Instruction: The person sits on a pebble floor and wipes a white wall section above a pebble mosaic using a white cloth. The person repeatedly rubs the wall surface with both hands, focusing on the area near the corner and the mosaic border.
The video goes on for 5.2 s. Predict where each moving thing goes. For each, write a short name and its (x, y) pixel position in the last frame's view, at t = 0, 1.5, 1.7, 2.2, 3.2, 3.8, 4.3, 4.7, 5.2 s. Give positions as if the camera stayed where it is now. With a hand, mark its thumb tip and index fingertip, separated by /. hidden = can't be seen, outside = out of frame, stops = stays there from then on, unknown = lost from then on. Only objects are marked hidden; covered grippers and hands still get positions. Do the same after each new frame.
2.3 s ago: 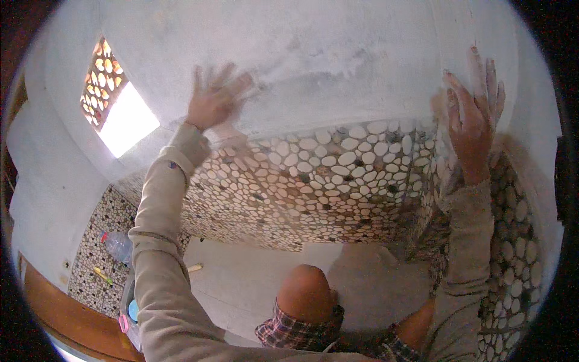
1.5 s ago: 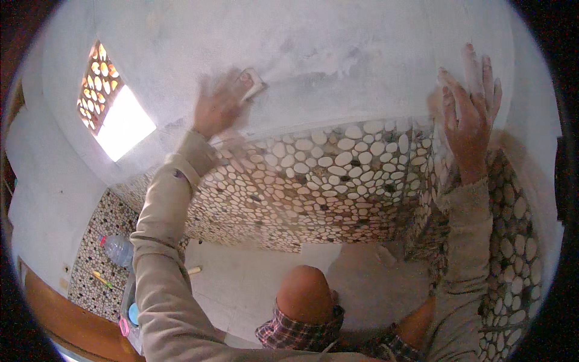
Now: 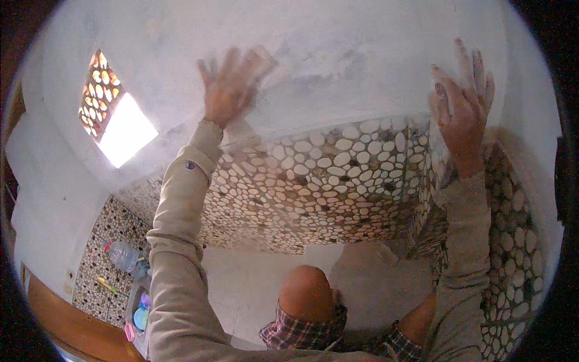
folded white sanding cloth: (259, 62) (255, 26) (344, 67) (380, 68) (469, 99) (481, 106) (465, 73) (459, 79) (457, 74)
left hand: (250, 80)/(255, 58) (298, 59)/(304, 36) (313, 68)/(324, 47) (355, 73)/(366, 49) (447, 101)/(453, 79) (437, 102)/(444, 76) (447, 111)/(450, 72) (445, 113)/(446, 78) (452, 119)/(451, 89)
right hand: (446, 83)/(438, 67) (443, 86)/(436, 66) (443, 87)/(436, 68) (443, 86)/(435, 67) (478, 103)/(459, 69) (482, 120)/(467, 90) (461, 105)/(451, 69) (474, 107)/(457, 71) (465, 101)/(463, 69)

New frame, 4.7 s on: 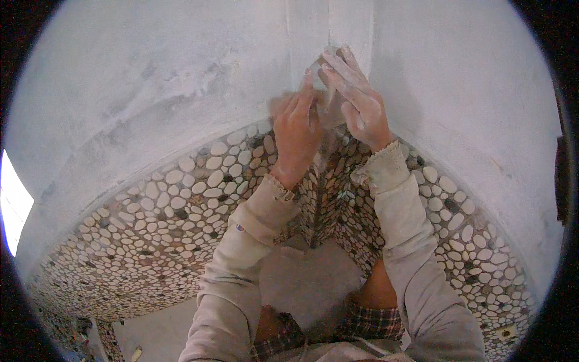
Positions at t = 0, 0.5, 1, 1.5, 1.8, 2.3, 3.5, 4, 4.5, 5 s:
folded white sanding cloth: (325, 72) (323, 68) (337, 69) (333, 63) (335, 60) (326, 67) (329, 70) (332, 31) outside (322, 35)
left hand: (312, 106)/(311, 74) (320, 109)/(316, 84) (325, 99)/(325, 64) (323, 100)/(325, 67) (325, 99)/(332, 65) (323, 91)/(314, 57) (324, 97)/(314, 65) (318, 12)/outside (324, 9)/outside (325, 44)/(312, 21)
right hand: (342, 93)/(326, 65) (332, 90)/(330, 63) (337, 88)/(333, 63) (329, 80)/(337, 53) (336, 86)/(342, 61) (337, 85)/(346, 55) unknown

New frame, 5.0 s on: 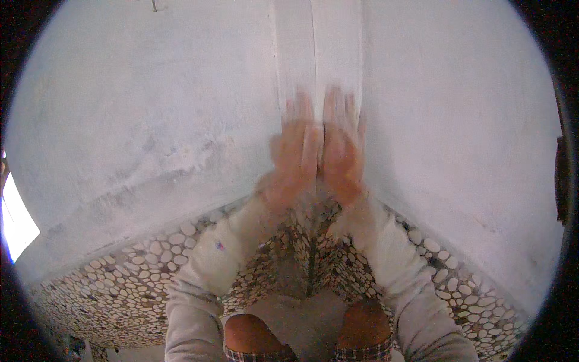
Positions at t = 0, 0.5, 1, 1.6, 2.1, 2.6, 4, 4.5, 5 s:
folded white sanding cloth: (318, 105) (327, 89) hidden hidden (334, 98) (329, 154) (346, 102) (352, 143) (351, 159)
left hand: (321, 116)/(309, 86) (315, 120)/(309, 95) (332, 34)/(320, 5) (343, 83)/(331, 42) (340, 148)/(321, 111) (337, 194)/(323, 166) (317, 82)/(307, 40) (296, 164)/(296, 148) (299, 168)/(299, 159)
right hand: (323, 119)/(335, 83) (322, 123)/(335, 85) (322, 31)/outside (327, 81)/(338, 45) (324, 132)/(335, 97) (329, 174)/(329, 148) (349, 96)/(363, 60) (342, 166)/(348, 152) (334, 189)/(337, 178)

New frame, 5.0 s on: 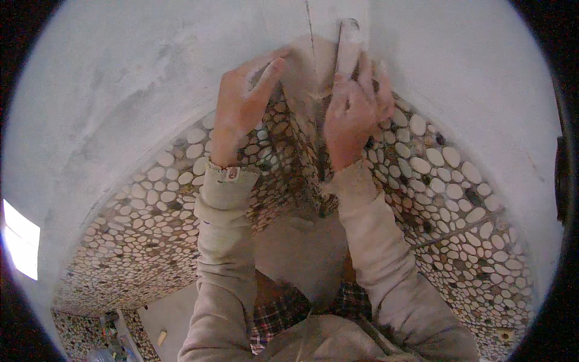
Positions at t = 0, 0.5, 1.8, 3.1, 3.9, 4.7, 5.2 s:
folded white sanding cloth: (348, 49) (338, 49) (327, 56) (321, 52) (347, 49) (331, 67) (300, 73)
left hand: (279, 62)/(281, 53) (197, 47)/(208, 36) (297, 100)/(293, 66) (309, 102)/(300, 72) (310, 101)/(302, 70) (306, 108)/(296, 75) (301, 108)/(291, 75)
right hand: (330, 86)/(333, 73) (333, 84)/(334, 72) (334, 82)/(341, 78) (327, 83)/(333, 78) (338, 76)/(342, 72) (330, 87)/(330, 86) (302, 99)/(305, 91)

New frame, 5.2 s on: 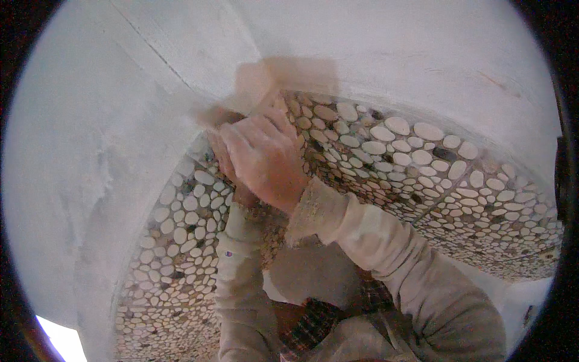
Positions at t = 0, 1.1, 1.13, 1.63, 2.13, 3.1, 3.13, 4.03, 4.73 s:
folded white sanding cloth: (217, 121) (224, 84) (238, 76) (213, 109) (217, 118) (253, 68) (253, 69) (209, 106) (234, 83)
right hand: (230, 144)/(229, 135) (248, 122)/(246, 115) (253, 121)/(252, 113) (241, 132)/(240, 124) (241, 133)/(239, 126) (252, 113)/(255, 109) (258, 108)/(260, 103) (239, 130)/(238, 123) (255, 113)/(251, 104)

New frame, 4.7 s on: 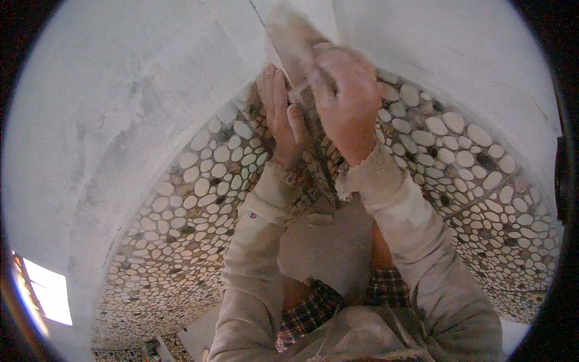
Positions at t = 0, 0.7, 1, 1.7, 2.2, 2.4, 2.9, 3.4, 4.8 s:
folded white sanding cloth: (293, 38) (263, 70) (259, 69) (285, 43) (299, 28) (263, 68) (350, 22) (244, 59) (202, 68)
left hand: (292, 103)/(284, 74) (285, 99)/(269, 74) (282, 103)/(269, 73) (289, 103)/(272, 70) (283, 99)/(284, 80) (284, 108)/(267, 80) (181, 101)/(215, 78) (224, 82)/(220, 65) (216, 87)/(194, 70)
right hand: (309, 73)/(308, 62) (285, 90)/(285, 81) (286, 87)/(290, 83) (307, 79)/(307, 71) (317, 70)/(315, 59) (285, 93)/(279, 83) (348, 40)/(349, 33) (277, 86)/(274, 85) (298, 92)/(318, 63)

